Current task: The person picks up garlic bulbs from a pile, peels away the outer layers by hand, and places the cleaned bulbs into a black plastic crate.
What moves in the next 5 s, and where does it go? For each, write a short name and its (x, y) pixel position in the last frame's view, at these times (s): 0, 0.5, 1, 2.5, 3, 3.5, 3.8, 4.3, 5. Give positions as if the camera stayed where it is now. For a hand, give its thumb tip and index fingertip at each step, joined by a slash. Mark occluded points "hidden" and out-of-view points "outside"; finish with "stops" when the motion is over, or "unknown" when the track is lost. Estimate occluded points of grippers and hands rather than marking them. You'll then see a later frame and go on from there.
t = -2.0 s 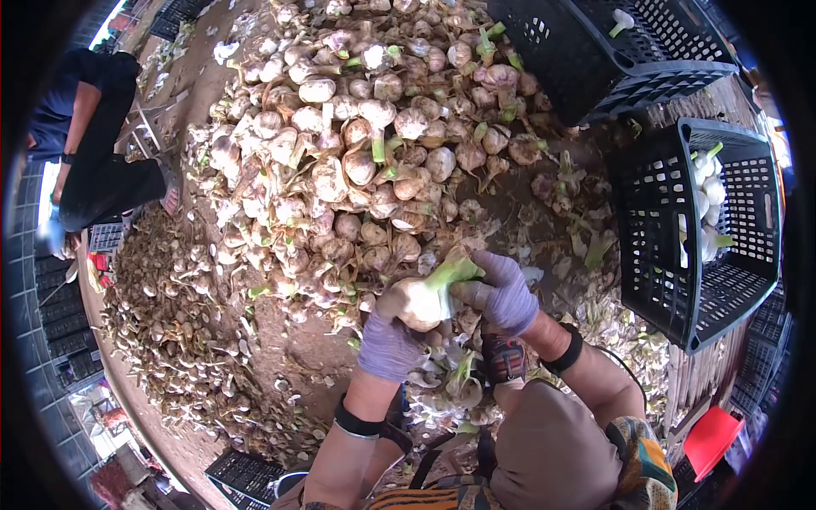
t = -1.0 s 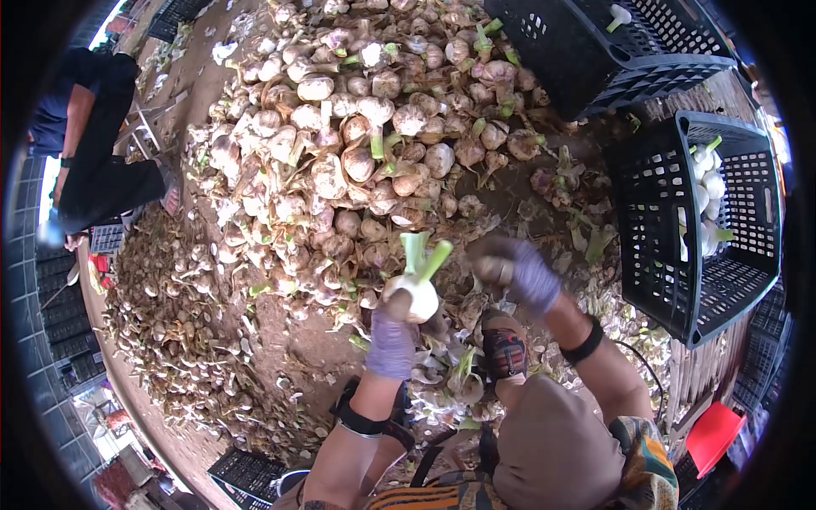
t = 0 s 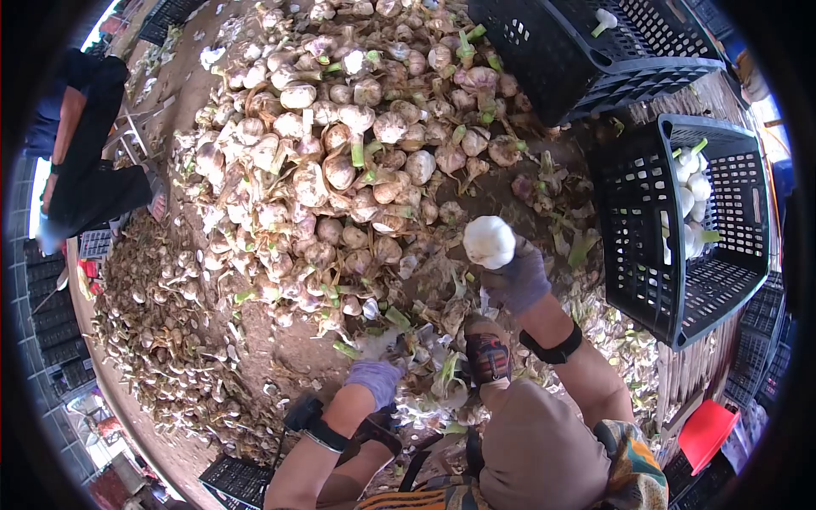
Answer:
large garlic bulb with green stem: (488, 241) (469, 283) (448, 290) hidden hidden hidden hidden hidden hidden
large garlic bulb with green stem: hidden hidden hidden (426, 274) (412, 281) (406, 275) (405, 278) (403, 318) (423, 323)
left hand: (399, 385)/(401, 370) (458, 300)/(459, 296) (410, 300)/(417, 296) (451, 304)/(424, 250) (428, 305)/(412, 258) (412, 282)/(399, 254) (392, 281)/(414, 273) (377, 288)/(421, 311) (406, 299)/(433, 300)
right hand: (476, 265)/(476, 237) (455, 293)/(468, 271) (476, 301)/(479, 289) (464, 248)/(448, 236) (445, 271)/(443, 243) (432, 281)/(421, 258) (430, 300)/(418, 266) (477, 269)/(464, 256) (427, 290)/(418, 258)

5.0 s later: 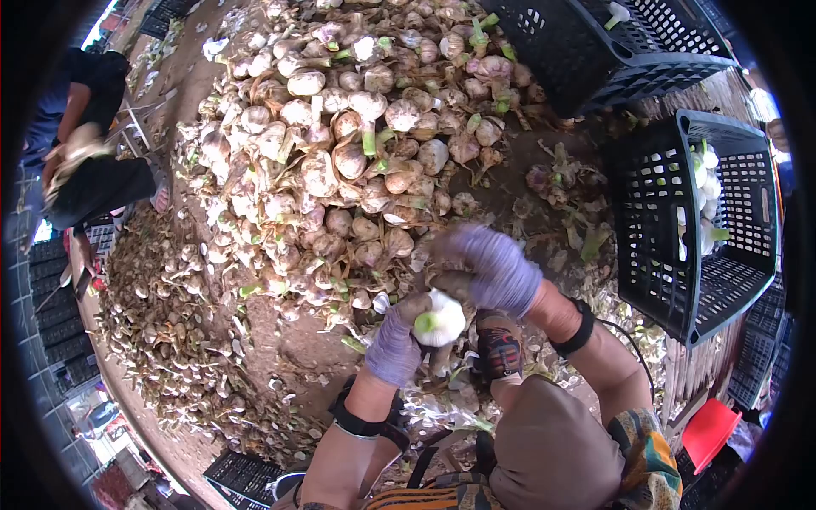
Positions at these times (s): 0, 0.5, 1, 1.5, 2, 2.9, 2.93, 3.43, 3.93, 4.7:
large garlic bulb with green stem: (440, 319) (459, 285) (626, 200) (707, 165) stops
pinkish garlic bulb with green stem: (539, 178) (539, 178) (539, 178) (496, 209) (454, 284) (427, 279) (425, 281) (442, 283) (465, 275) (471, 258)
left hand: (423, 294)/(449, 294) (405, 289)/(391, 248) (434, 376)/(434, 361) (472, 306)/(462, 260) (460, 303)/(451, 265) (427, 283)/(427, 262) (422, 282)/(428, 266) (430, 275)/(430, 261) (472, 348)/(469, 334) (417, 333)/(417, 331)
right hand: (445, 284)/(435, 250) (464, 295)/(455, 278) (650, 219)/(602, 174) (520, 207)/(518, 189) (465, 256)/(458, 238) (453, 290)/(443, 263) (453, 290)/(443, 263) (475, 267)/(463, 256) (484, 246)/(476, 248) (484, 254)/(470, 254)

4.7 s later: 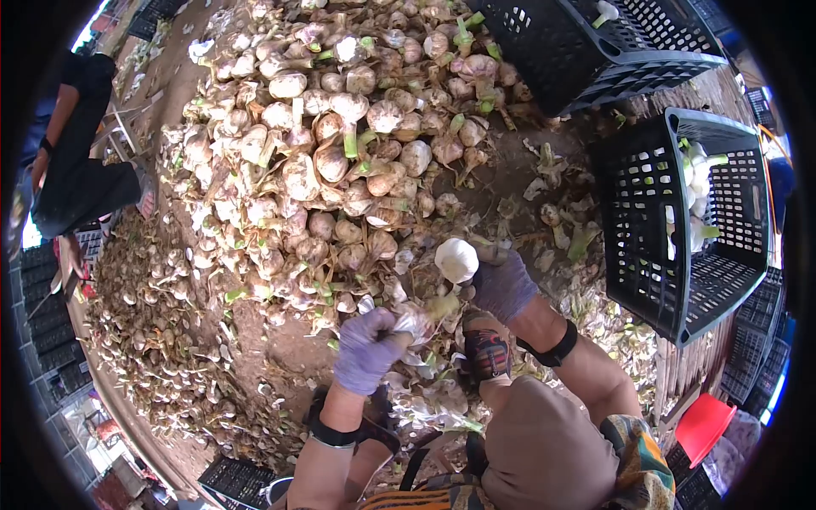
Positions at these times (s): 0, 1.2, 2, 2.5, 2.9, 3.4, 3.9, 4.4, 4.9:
small garlic bulb with thin green stem: hidden (423, 290) (423, 298) (424, 294) (418, 288) (403, 293) (446, 286) (447, 297) (454, 270)
left hand: (401, 337)/(402, 335) (442, 300)/(420, 269) (449, 309)/(424, 279) (439, 304)/(418, 278) (439, 294)/(423, 268) (390, 287)/(414, 297) (400, 294)/(384, 264) (434, 311)/(433, 296) (447, 388)/(439, 374)
right hand: (468, 256)/(454, 257) (453, 275)/(446, 253) (440, 271)/(429, 259) (448, 289)/(439, 271) (442, 299)/(426, 272) (463, 263)/(458, 254) (462, 259)/(450, 268) (452, 285)/(438, 272) (468, 265)/(465, 265)

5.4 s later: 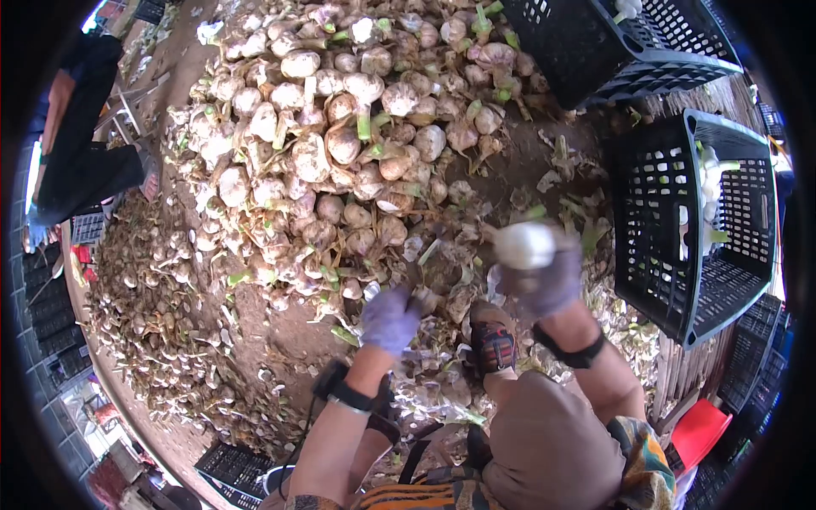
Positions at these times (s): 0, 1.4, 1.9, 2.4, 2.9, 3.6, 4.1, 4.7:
small garlic bulb with green stem: (459, 191) (423, 270) (430, 258) (435, 263) (399, 273) (453, 257) (397, 333) hidden
left hand: (412, 300)/(407, 299) (431, 283)/(412, 256) (428, 285)/(423, 262) (424, 283)/(394, 247) (391, 278)/(411, 274) (447, 362)/(455, 346) (405, 302)/(407, 286) (422, 305)/(418, 258)
right hand: (544, 230)/(517, 227) (444, 269)/(436, 232) (432, 278)/(427, 250) (452, 275)/(447, 260) (483, 242)/(470, 220) (467, 250)/(464, 252) (452, 291)/(437, 272) (460, 271)/(446, 264)

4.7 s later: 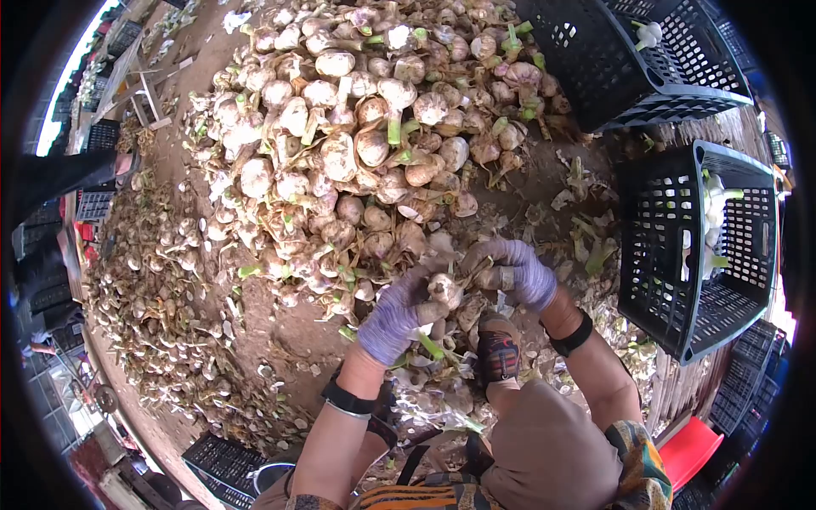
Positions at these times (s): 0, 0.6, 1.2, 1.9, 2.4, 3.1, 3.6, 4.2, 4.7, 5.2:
small garlic bulb with green stem: hidden hidden (414, 303) (419, 311) (420, 326) hidden hidden (475, 309) (637, 21) (637, 21)
small garlic bulb with green stem: (444, 289) (438, 286) (430, 281) (438, 285) (433, 292) (454, 284) (492, 267) (444, 271) (611, 14) hidden
left hand: (444, 309)/(440, 263) (445, 303)/(443, 272) (443, 300)/(424, 260) (455, 299)/(436, 270) (428, 286)/(433, 266) (464, 305)/(447, 262) (472, 372)/(478, 352) (431, 251)/(451, 253) (454, 440)/(458, 432) (424, 299)/(422, 285)
right hand: (483, 278)/(468, 271) (455, 273)/(450, 249) (459, 289)/(447, 261) (463, 297)/(452, 267) (464, 294)/(457, 275) (483, 288)/(475, 260) (491, 279)/(486, 265) (502, 282)/(490, 267) (517, 233)/(520, 209) (461, 216)/(465, 182)

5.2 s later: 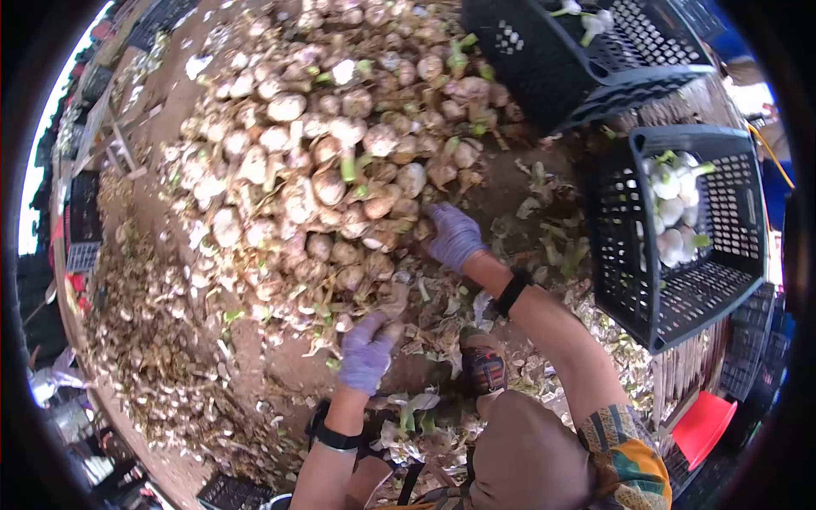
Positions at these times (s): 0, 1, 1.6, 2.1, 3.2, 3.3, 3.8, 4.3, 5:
small pinkish garlic bulb with long stem: (426, 227) (413, 319) (394, 322) (401, 313) (357, 349) (353, 346) (362, 362) (388, 364) hidden
small brown garlic bulb: hidden hidden hidden hidden (412, 233) (415, 239) (421, 264) (426, 287) (411, 318)
brown unpeeled garlic bulb: (383, 236) (383, 236) (383, 236) (383, 236) (383, 236) (383, 236) (392, 245) (432, 231) (432, 231)
left hand: (396, 326)/(394, 313) (424, 333)/(409, 304) (383, 318)/(398, 306) (391, 313)/(402, 301) (365, 328)/(365, 316) (357, 319)/(355, 308) (368, 338)/(369, 323) (402, 336)/(395, 318) (418, 330)/(403, 307)
right hand: (425, 241)/(425, 206) (433, 305)/(431, 298) (423, 311)/(419, 309) (449, 295)/(445, 280) (404, 233)/(405, 220) (416, 234)/(415, 223) (411, 251)/(409, 227) (446, 271)/(443, 243) (420, 299)/(423, 286)

